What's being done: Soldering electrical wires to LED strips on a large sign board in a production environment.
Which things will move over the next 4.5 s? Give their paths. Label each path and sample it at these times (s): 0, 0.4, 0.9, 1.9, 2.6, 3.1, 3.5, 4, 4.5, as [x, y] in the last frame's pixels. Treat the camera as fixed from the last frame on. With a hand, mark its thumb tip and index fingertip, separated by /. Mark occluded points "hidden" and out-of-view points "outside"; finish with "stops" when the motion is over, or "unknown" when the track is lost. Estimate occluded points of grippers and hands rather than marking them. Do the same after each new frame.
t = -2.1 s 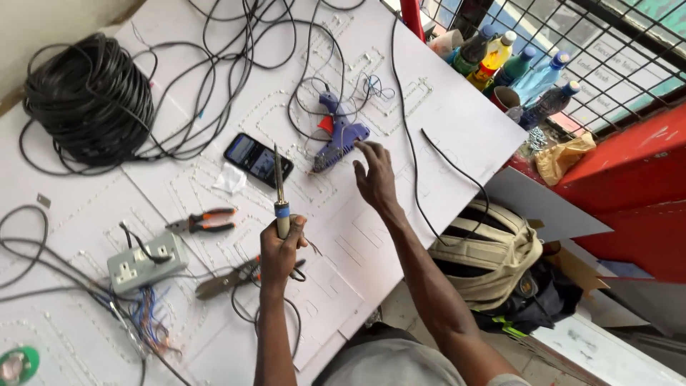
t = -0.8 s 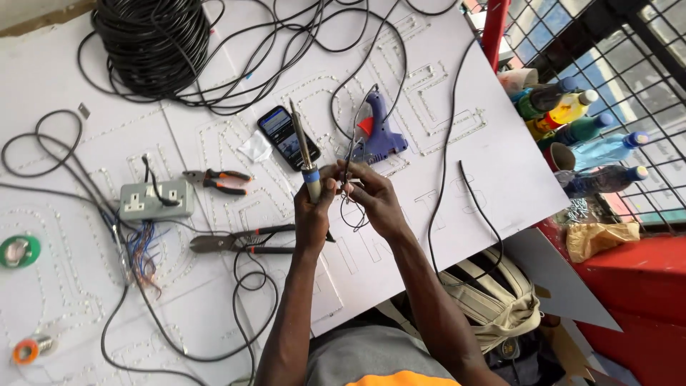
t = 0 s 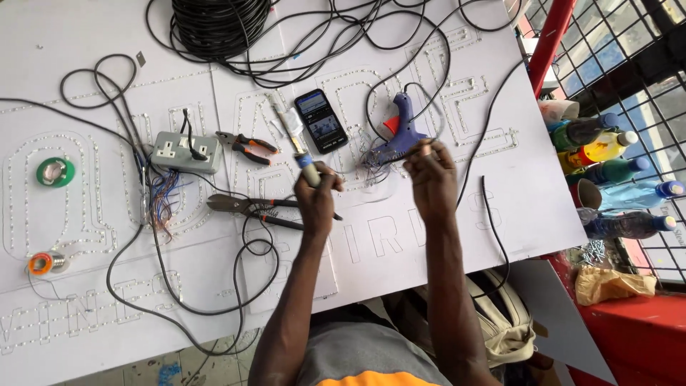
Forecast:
soldering iron with blue and cream handle: [303, 160] [265, 179] [342, 182] [195, 202] [335, 174] [199, 205] [147, 221] [207, 208] [182, 231]
black cable with thin stripped wire ends: [377, 172] [408, 173] [371, 176] [378, 187] [380, 190] [346, 195] [379, 194] [384, 209] [318, 218]
left hand: [333, 171]/[330, 173] [305, 182]/[300, 182] [361, 187]/[359, 174] [234, 200]/[231, 186] [360, 183]/[362, 180] [234, 204]/[237, 199] [181, 216]/[181, 210] [228, 207]/[234, 207] [206, 222]/[214, 228]
right hand: [422, 151]/[423, 142] [439, 147]/[436, 144] [384, 163]/[384, 160] [460, 162]/[460, 159] [417, 164]/[416, 160] [469, 156]/[468, 152] [467, 157]/[499, 152] [328, 207]/[347, 177] [274, 200]/[284, 180]

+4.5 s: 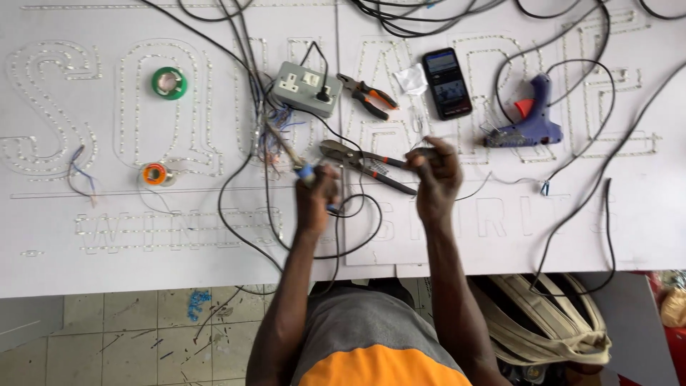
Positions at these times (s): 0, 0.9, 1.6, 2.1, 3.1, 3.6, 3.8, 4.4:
soldering iron with blue and cream handle: [304, 170] [296, 158] [297, 188] [349, 175] [203, 173] [80, 139] [83, 140] [74, 128]
tin snips with black and orange handles: [362, 161] [362, 161] [362, 161] [362, 161] [352, 164] [228, 148] [287, 170] [132, 113]
black cable with thin stripped wire ends: [456, 184] [394, 188] [438, 187] stops
left hand: [330, 166]/[335, 173] [325, 151]/[333, 149] [322, 182]/[328, 180] [368, 172]/[366, 166] [226, 171]/[235, 179] [107, 141]/[119, 155] [109, 144]/[119, 161] [94, 128]/[107, 144]
right hand: [418, 157]/[428, 138] [349, 187]/[344, 187] [508, 120]/[495, 119] [402, 165]/[393, 152] [347, 172]/[348, 159] [222, 162]/[226, 152] [277, 183]/[291, 174] [143, 127]/[120, 93]

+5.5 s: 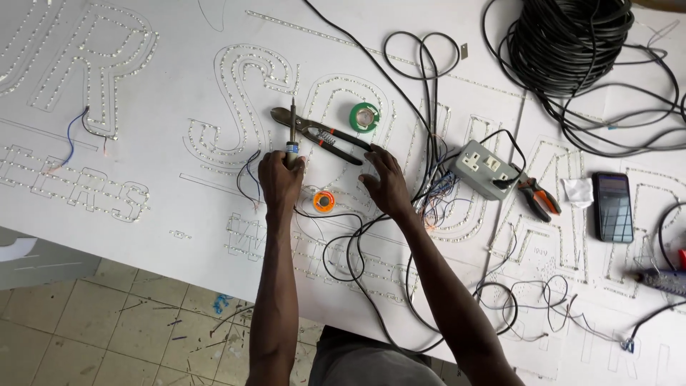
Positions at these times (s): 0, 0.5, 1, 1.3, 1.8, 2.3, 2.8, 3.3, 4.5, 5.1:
black cable with thin stripped wire ends: [557, 302] [557, 302] [557, 302] [543, 282] [558, 285] [561, 280] [558, 282] [570, 291] [578, 296] [570, 300]
left hand: [301, 158]/[289, 158] [358, 175]/[353, 165] [511, 269]/[501, 261] [530, 246]/[510, 234] [566, 259]/[567, 256] [608, 281]/[612, 274] [599, 290]/[596, 287] [610, 306]/[605, 300] [634, 310]/[629, 307] [599, 295]/[600, 291]
right hand: [360, 176]/[365, 153] [420, 212]/[419, 201] [562, 283]/[564, 272] [556, 294]/[552, 280] [627, 297]/[617, 284] [597, 283]/[601, 277] [597, 295]/[603, 280] [611, 313]/[611, 305] [636, 315]/[624, 309] [659, 316]/[649, 309]

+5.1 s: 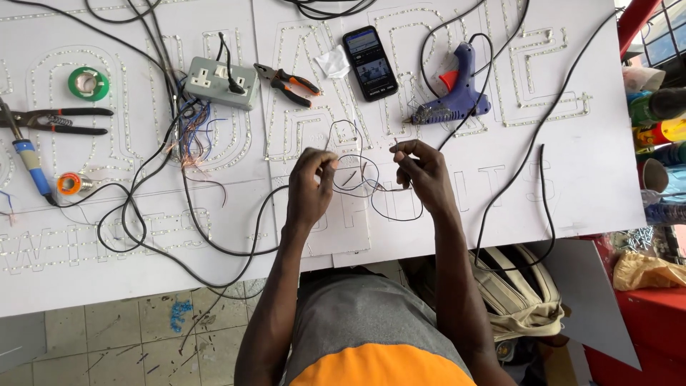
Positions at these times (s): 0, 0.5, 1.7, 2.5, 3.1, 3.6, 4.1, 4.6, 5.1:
black cable with thin stripped wire ends: [362, 177] [367, 182] [312, 171] [233, 163] [197, 182] [185, 180] [212, 155] [219, 141] [211, 125]
clear-handled tester screwdriver: hidden hidden [180, 130] [180, 130] [180, 130] [166, 129] [226, 77] [204, 34] [203, 30]
left hand: [333, 160]/[336, 156] [350, 203]/[347, 205] [237, 170]/[239, 164] [174, 161]/[180, 144] [123, 153]/[125, 152] [125, 142]/[125, 140] [166, 93]/[168, 92] [181, 96]/[179, 99] [181, 92]/[179, 89]
right hand: [396, 154]/[392, 152] [395, 171]/[390, 166] [247, 172]/[248, 173] [176, 161]/[156, 152] [169, 143]/[166, 150] [164, 144]/[160, 152] [201, 78]/[207, 71] [187, 35]/[195, 14] [187, 36]/[190, 7]

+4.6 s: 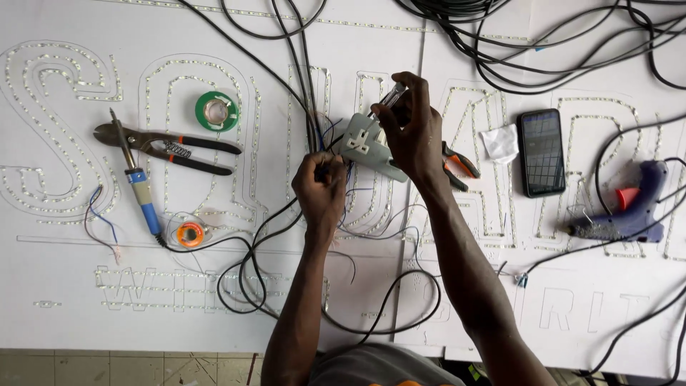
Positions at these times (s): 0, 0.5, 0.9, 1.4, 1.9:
black cable with thin stripped wire ends: [375, 228] [375, 213] stops
left hand: [336, 161]/[336, 166] [337, 156]/[338, 155] [334, 156]/[334, 159] [335, 162]/[338, 169] [344, 156]/[349, 154]
right hand: [377, 106]/[395, 84] [368, 99]/[383, 67] stops

